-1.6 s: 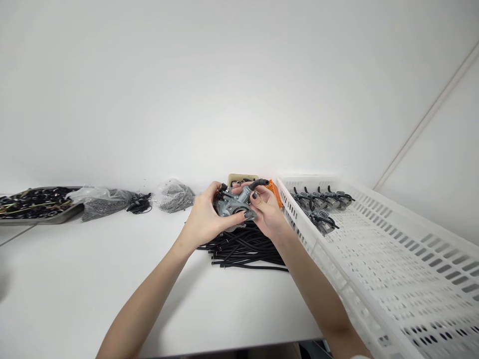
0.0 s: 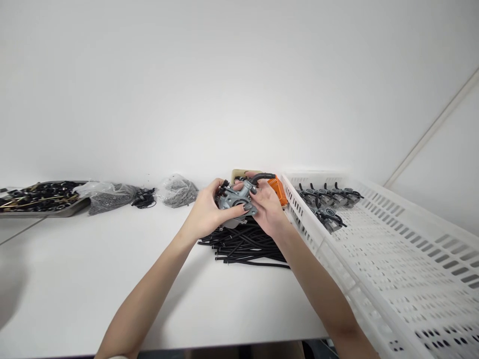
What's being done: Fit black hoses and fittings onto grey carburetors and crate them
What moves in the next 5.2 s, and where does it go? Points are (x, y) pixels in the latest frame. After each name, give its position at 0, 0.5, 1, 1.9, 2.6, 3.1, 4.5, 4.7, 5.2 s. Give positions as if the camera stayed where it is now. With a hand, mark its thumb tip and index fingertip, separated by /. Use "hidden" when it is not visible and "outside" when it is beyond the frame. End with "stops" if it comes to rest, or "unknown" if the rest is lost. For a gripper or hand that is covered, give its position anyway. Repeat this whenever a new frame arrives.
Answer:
black elbow fitting with metal cap: (260, 177) (255, 173) (256, 173) (257, 180) (257, 180) (255, 177) (258, 181) (258, 181) (266, 186)
left hand: (249, 207)/(230, 196) (248, 209)/(229, 195) (250, 210)/(230, 196) (251, 212)/(230, 196) (248, 210)/(229, 197) (248, 210)/(229, 197) (248, 209)/(230, 197) (248, 209)/(232, 196) (253, 211)/(241, 197)
right hand: (250, 187)/(248, 176) (252, 188)/(246, 174) (253, 190)/(249, 185) (249, 192)/(243, 179) (251, 189)/(245, 185) (245, 190)/(241, 182) (251, 188)/(242, 185) (251, 188)/(242, 188) (254, 188)/(254, 188)

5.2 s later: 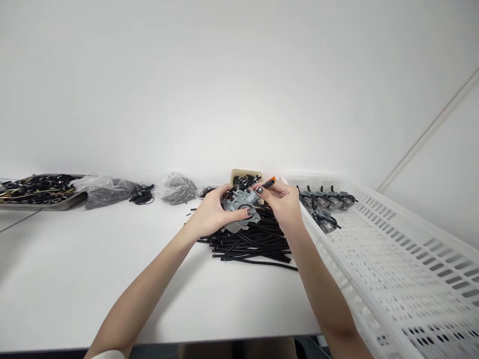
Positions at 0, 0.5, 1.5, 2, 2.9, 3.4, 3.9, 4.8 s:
grey carburetor: (239, 206) (239, 206) (173, 166) (188, 171) (205, 179) (210, 180) (212, 182) (214, 183)
black elbow fitting with metal cap: (266, 185) (263, 185) (151, 139) (161, 134) (192, 144) (198, 145) (203, 146) (205, 147)
thin black hose: hidden hidden (258, 205) (271, 179) (267, 179) (285, 180) (282, 212) (280, 211)
left hand: (252, 210)/(241, 196) (250, 208)/(242, 195) (144, 161)/(179, 155) (157, 158)/(190, 155) (195, 163)/(204, 166) (203, 167)/(200, 162) (210, 170)/(201, 164) (212, 173)/(202, 167)
right hand: (255, 187)/(254, 187) (258, 187)/(250, 184) (261, 205)/(261, 203) (268, 179)/(268, 167) (278, 169)/(267, 176) (261, 176)/(256, 182) (233, 199)/(236, 199) (235, 200)/(241, 204)

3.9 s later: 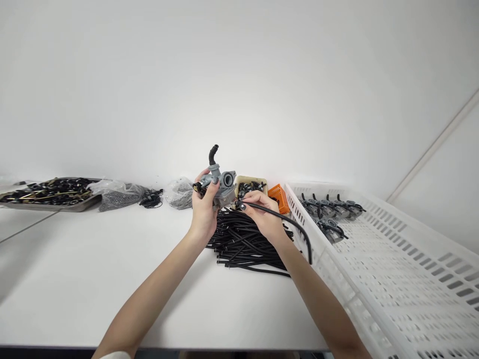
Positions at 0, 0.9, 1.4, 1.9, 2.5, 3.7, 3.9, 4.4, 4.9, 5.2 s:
grey carburetor: (221, 188) (222, 190) (220, 190) (219, 192) (216, 191) (220, 193) (218, 191) (226, 191) (235, 198) (236, 197)
black elbow fitting with metal cap: (213, 155) (216, 157) (216, 158) (217, 161) (211, 161) (225, 163) (222, 161) (229, 158) (238, 164) (239, 164)
thin black hose: (288, 219) (286, 219) (284, 223) (281, 220) (276, 223) (274, 224) (271, 229) (281, 201) (265, 179) (264, 173)
left hand: (220, 178)/(210, 172) (222, 181)/(212, 174) (223, 182)/(209, 175) (225, 186)/(208, 177) (222, 187)/(204, 180) (233, 193)/(211, 176) (231, 190)/(209, 176) (230, 185)/(218, 172) (236, 187)/(230, 179) (236, 188)/(231, 181)
right hand: (241, 205)/(243, 206) (243, 207)/(248, 211) (239, 207)/(247, 212) (240, 206)/(250, 211) (238, 206)/(247, 212) (245, 205)/(237, 210) (243, 207)/(232, 203) (244, 204)/(251, 207) (244, 202)/(252, 187) (246, 204)/(256, 177)

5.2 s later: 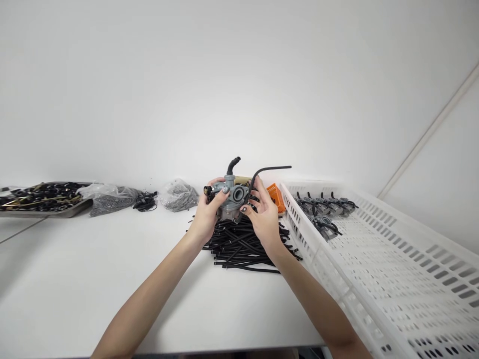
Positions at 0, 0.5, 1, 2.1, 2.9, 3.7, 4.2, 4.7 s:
grey carburetor: (231, 197) (232, 202) (236, 213) (223, 195) (223, 197) (232, 198) (233, 202) (248, 194)
black elbow fitting with metal cap: (233, 165) (237, 167) (248, 179) (230, 166) (229, 167) (238, 170) (231, 168) (254, 155)
thin black hose: (258, 173) (233, 164) (213, 185) (235, 207) (235, 202) (246, 199) (233, 207) (257, 190)
left hand: (231, 188)/(226, 181) (223, 183)/(229, 184) (222, 183)/(239, 195) (227, 186)/(215, 176) (227, 184)/(218, 179) (234, 189)/(226, 181) (216, 180)/(230, 185) unknown
right hand: (241, 204)/(251, 177) (242, 211)/(237, 181) (239, 237)/(240, 179) (244, 213)/(240, 214) (243, 204)/(244, 208) (233, 209)/(239, 187) (232, 220)/(243, 181) (237, 202)/(251, 172)

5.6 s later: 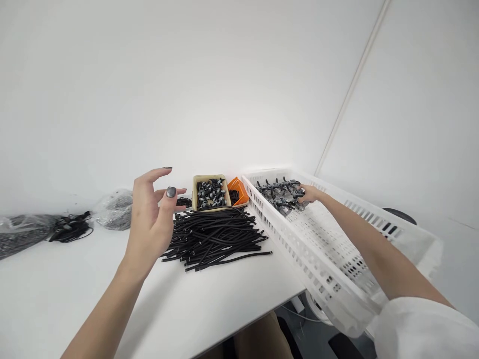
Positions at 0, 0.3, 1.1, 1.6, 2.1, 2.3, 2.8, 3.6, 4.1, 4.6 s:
black elbow fitting with metal cap: hidden hidden hidden (218, 190) (195, 195) (199, 199) (210, 203) (245, 189) (240, 192) (239, 193)
grey carburetor: hidden hidden hidden hidden hidden hidden outside outside (82, 271) (101, 266)
left hand: (174, 187)/(173, 169) (178, 189)/(178, 171) (170, 190)/(171, 174) (162, 191)/(168, 179) (199, 201)/(195, 187) (203, 204)/(203, 203) (209, 208)/(206, 221) (186, 248)/(185, 241) (92, 281)/(57, 290) (118, 287)/(85, 277)
right hand: (294, 180)/(292, 183) (287, 197)/(288, 195) (242, 179)/(240, 177) (213, 192)/(214, 191) (194, 184)/(206, 187) (201, 195)/(206, 192) (212, 201)/(211, 200) (245, 177)/(257, 183) (239, 181)/(251, 186) (239, 181)/(250, 187)

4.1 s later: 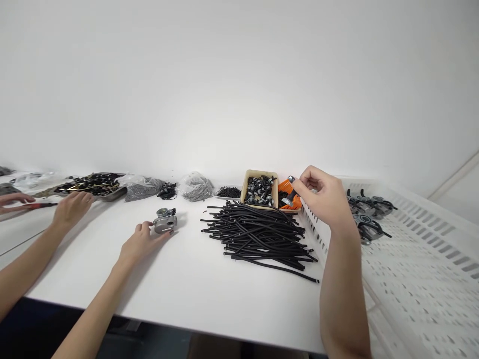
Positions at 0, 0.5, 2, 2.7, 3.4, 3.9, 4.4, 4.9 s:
black elbow fitting with metal cap: (290, 196) (289, 197) (285, 198) (275, 194) (286, 177) (273, 176) stops
grey carburetor: (165, 221) (173, 223) (232, 279) (238, 256) (249, 182) (227, 184) (221, 187) (221, 187)
left hand: (170, 230)/(155, 227) (181, 242)/(167, 225) (238, 263)/(228, 267) (243, 268)/(228, 240) (260, 202)/(251, 171) (250, 203)/(241, 171) stops
right hand: (292, 183)/(306, 192) (292, 183)/(304, 193) (286, 187)/(298, 194) (275, 185)/(280, 191) (301, 166)/(295, 171) (283, 166)/(285, 175) (261, 179)/(255, 175) (260, 177)/(252, 174)

